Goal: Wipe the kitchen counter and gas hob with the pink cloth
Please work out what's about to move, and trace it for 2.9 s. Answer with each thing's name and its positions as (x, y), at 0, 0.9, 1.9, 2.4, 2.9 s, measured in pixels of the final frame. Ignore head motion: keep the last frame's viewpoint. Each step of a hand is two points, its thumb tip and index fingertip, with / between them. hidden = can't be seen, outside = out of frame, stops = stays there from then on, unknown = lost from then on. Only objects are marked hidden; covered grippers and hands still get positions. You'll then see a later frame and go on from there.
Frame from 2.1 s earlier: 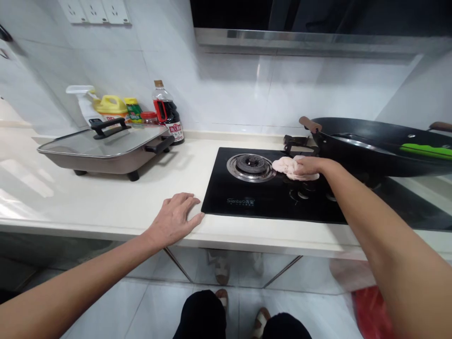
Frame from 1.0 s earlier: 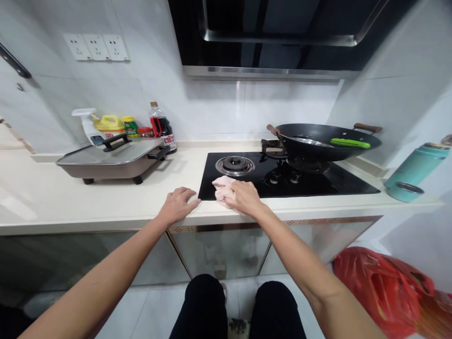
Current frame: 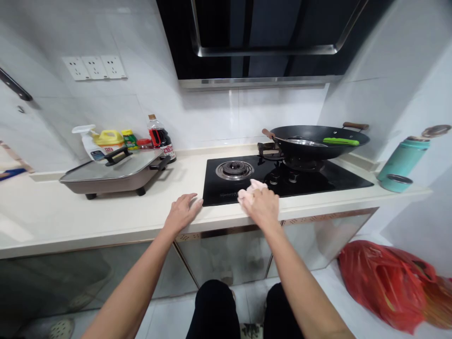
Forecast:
pink cloth: (251, 194) (231, 206) (225, 217) (141, 226) (187, 226)
left hand: (201, 201)/(198, 196) (245, 222)/(242, 198) (238, 228)/(230, 205) (145, 242)/(141, 214) (195, 238)/(188, 219)
right hand: (244, 197)/(254, 196) (308, 230)/(305, 219) (301, 207)/(299, 198) stops

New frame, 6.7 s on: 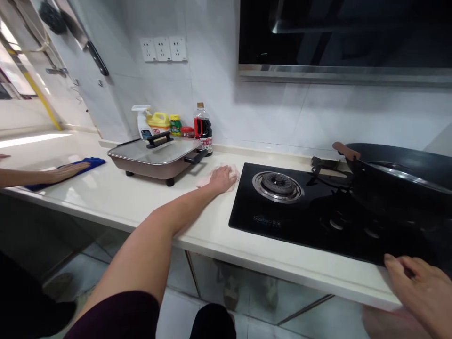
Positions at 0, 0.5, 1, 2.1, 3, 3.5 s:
pink cloth: (222, 179) (230, 169) (220, 209) hidden (210, 200) (220, 207)
left hand: (236, 178)/(231, 168) (245, 166)/(239, 166) (235, 206)/(231, 200) unknown

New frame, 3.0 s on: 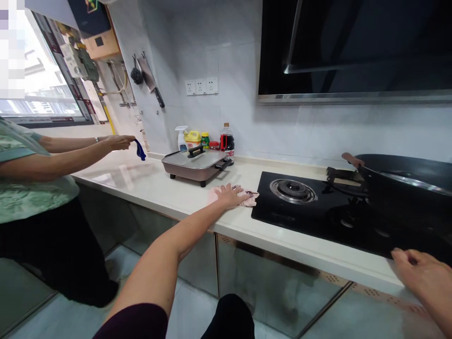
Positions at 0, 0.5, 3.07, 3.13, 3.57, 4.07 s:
pink cloth: (234, 198) (243, 203) hidden hidden (256, 222) (223, 203)
left hand: (247, 200)/(245, 192) (253, 208)/(258, 204) unknown

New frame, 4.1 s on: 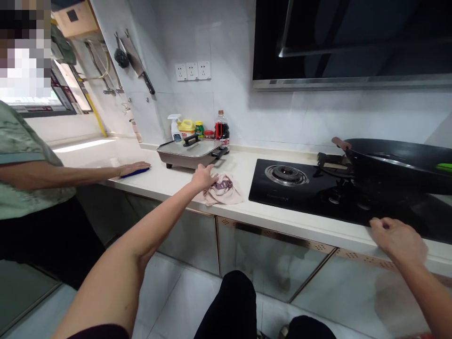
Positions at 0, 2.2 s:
left hand: (220, 178)/(215, 167) (229, 192)/(218, 174)

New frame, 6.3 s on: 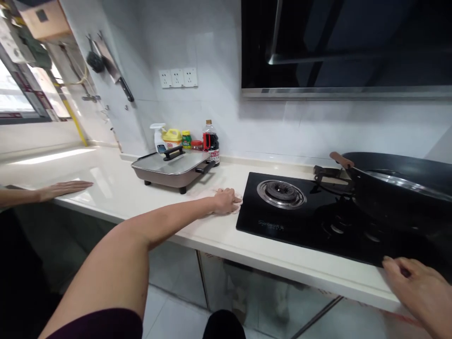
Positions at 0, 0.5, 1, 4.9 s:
pink cloth: (225, 202) (209, 219) (210, 220) (229, 180)
left hand: (239, 207)/(241, 202) (234, 224)/(235, 223) (236, 228)/(236, 221) (245, 182)/(245, 179)

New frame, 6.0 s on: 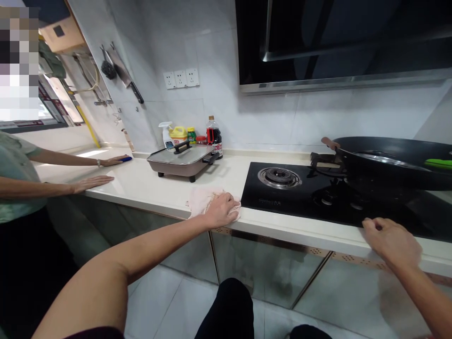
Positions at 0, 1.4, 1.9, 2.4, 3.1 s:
pink cloth: (214, 204) (226, 203) (229, 195) (166, 201) (279, 224)
left hand: (235, 213)/(239, 206) (236, 200)/(230, 187) (237, 192)/(233, 185) (171, 195)/(167, 190) (298, 246)/(292, 224)

